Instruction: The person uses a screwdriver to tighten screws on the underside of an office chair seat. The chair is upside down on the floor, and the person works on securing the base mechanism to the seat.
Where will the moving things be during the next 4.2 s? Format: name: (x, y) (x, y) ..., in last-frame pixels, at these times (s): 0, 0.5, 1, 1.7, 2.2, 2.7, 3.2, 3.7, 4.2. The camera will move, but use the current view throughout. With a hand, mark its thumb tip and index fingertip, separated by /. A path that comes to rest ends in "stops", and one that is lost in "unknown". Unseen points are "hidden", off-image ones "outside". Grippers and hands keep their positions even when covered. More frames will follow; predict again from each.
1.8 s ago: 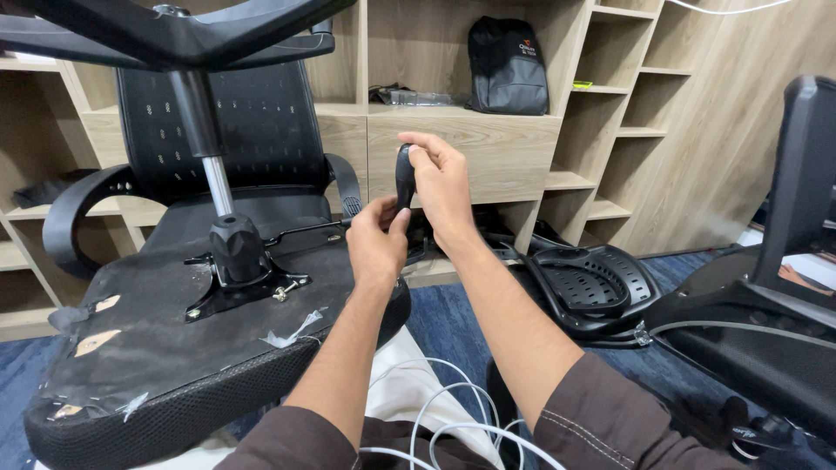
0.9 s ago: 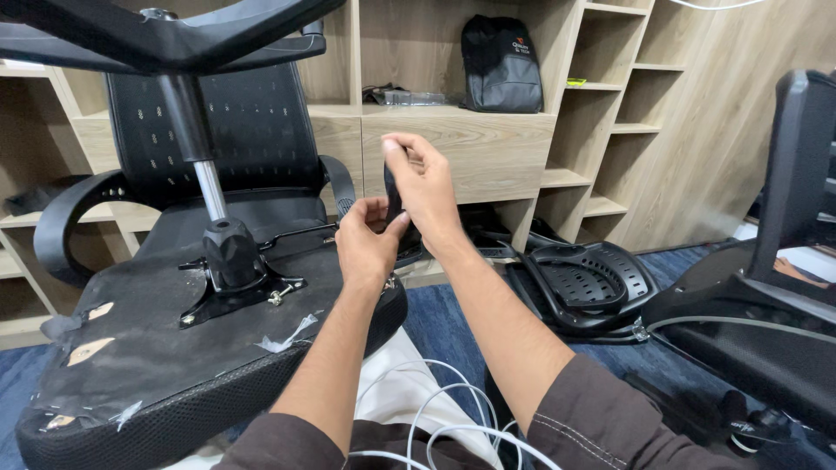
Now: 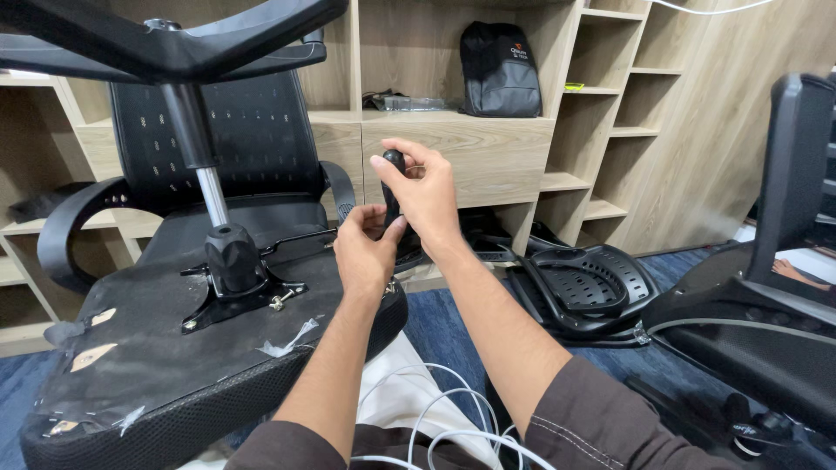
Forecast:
left hand: (400, 225)/(381, 216) (402, 221)/(386, 212) (397, 215)/(387, 202) (404, 224)/(384, 213) (396, 226)/(386, 218) (394, 267)/(394, 258) (390, 268)/(395, 262) (387, 272)/(396, 267) (384, 277)/(398, 268)
right hand: (379, 166)/(382, 147) (387, 165)/(385, 147) (388, 158)/(381, 140) (383, 163)/(386, 142) (393, 166)/(398, 138) (384, 162)/(388, 132) (379, 152)/(376, 134) (375, 165)/(388, 144) (387, 159)/(385, 132)

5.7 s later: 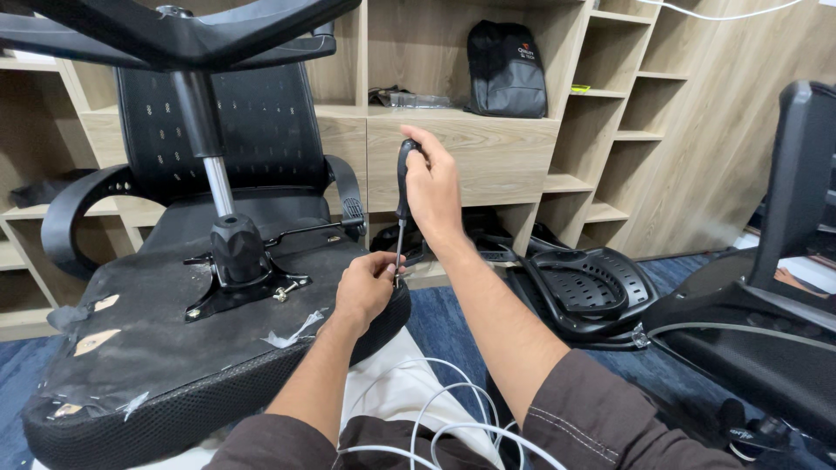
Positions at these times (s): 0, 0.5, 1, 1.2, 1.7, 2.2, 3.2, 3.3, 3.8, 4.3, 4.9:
right hand: (407, 151)/(400, 127) (382, 151)/(399, 130) (403, 154)/(414, 119) (394, 145)/(401, 130) (392, 157)/(403, 134) (401, 148)/(397, 125) (375, 170)/(390, 129) (382, 167)/(399, 125) (375, 205)/(384, 188) (375, 219)/(382, 199) (384, 227)/(391, 196)

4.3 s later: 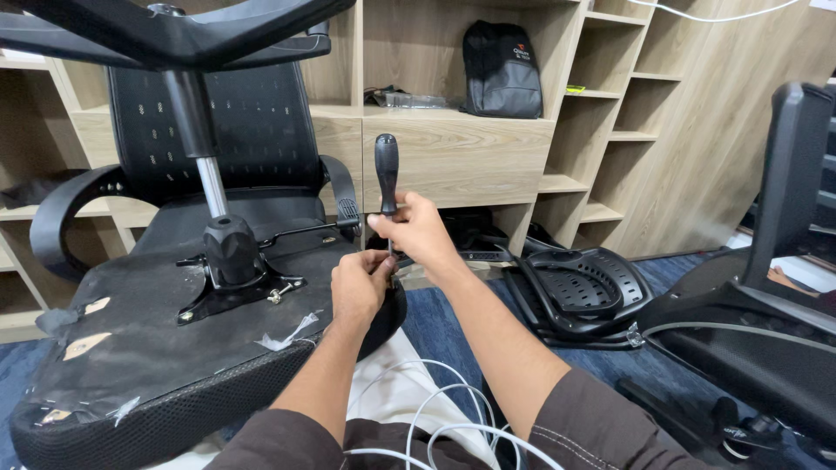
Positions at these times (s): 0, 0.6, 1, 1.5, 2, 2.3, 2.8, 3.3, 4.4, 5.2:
right hand: (372, 220)/(379, 200) (381, 228)/(388, 197) (391, 223)/(392, 195) (388, 205)/(401, 178) (390, 188)/(413, 155) (381, 195)/(398, 165) (386, 196)/(416, 146) (378, 163)/(408, 140) (385, 148)/(389, 120) (381, 168)/(387, 124)

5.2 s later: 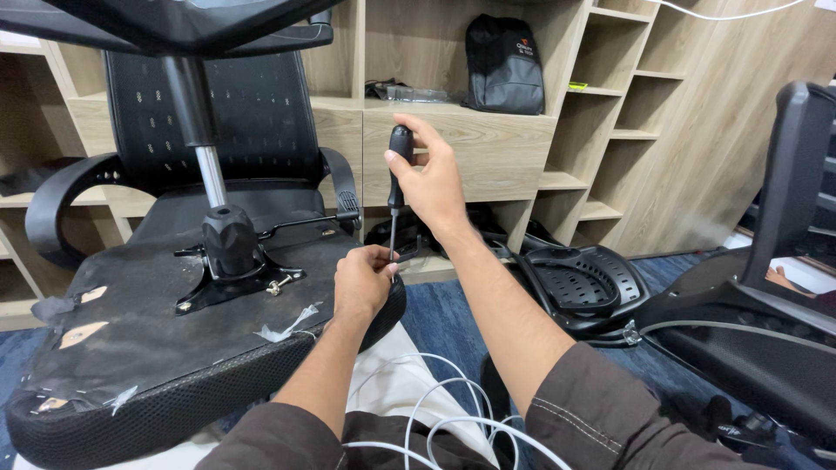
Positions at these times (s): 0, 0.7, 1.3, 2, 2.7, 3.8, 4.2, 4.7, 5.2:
right hand: (389, 159)/(396, 115) (390, 137)/(392, 112) (388, 151)/(396, 120) (398, 142)/(402, 103) (401, 156)/(409, 119) (395, 150)/(403, 114) (383, 147)/(387, 111) (393, 143)/(393, 108) (388, 154)/(398, 120)

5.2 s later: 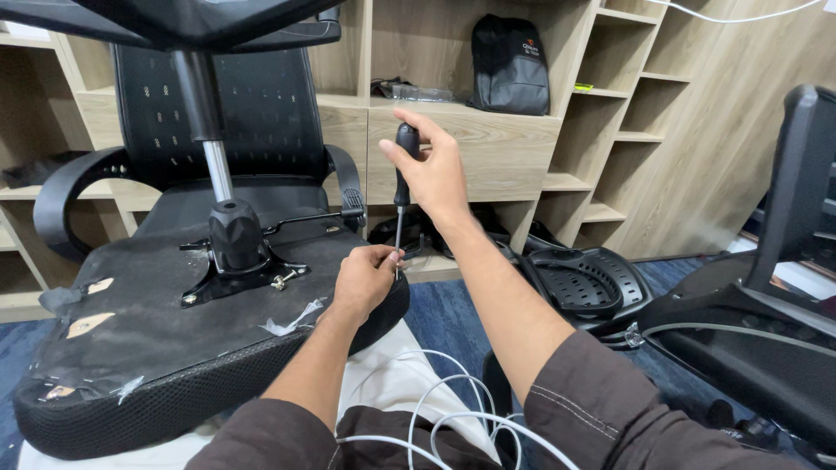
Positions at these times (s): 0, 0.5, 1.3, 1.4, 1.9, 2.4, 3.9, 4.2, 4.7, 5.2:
black-handled screwdriver: (402, 198) (402, 200) (389, 200) (387, 201) (389, 200) (386, 202) (408, 200) (399, 198) stops
right hand: (388, 151)/(398, 117) (386, 140)/(394, 105) (372, 166)/(362, 117) (376, 170)/(365, 118) (378, 162)/(368, 116) (382, 165)/(373, 126) (377, 205)/(393, 197) (391, 222)/(385, 203) (384, 223)/(382, 216) (382, 225)/(385, 216)

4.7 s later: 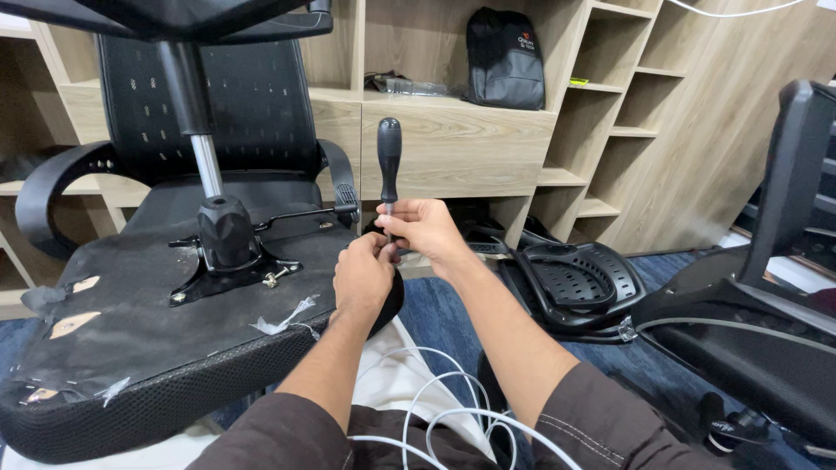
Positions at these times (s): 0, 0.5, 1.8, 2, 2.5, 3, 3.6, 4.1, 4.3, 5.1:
black-handled screwdriver: (389, 195) (395, 196) (399, 203) (409, 206) (401, 203) (401, 203) (397, 207) (402, 208) (394, 206) (402, 209)

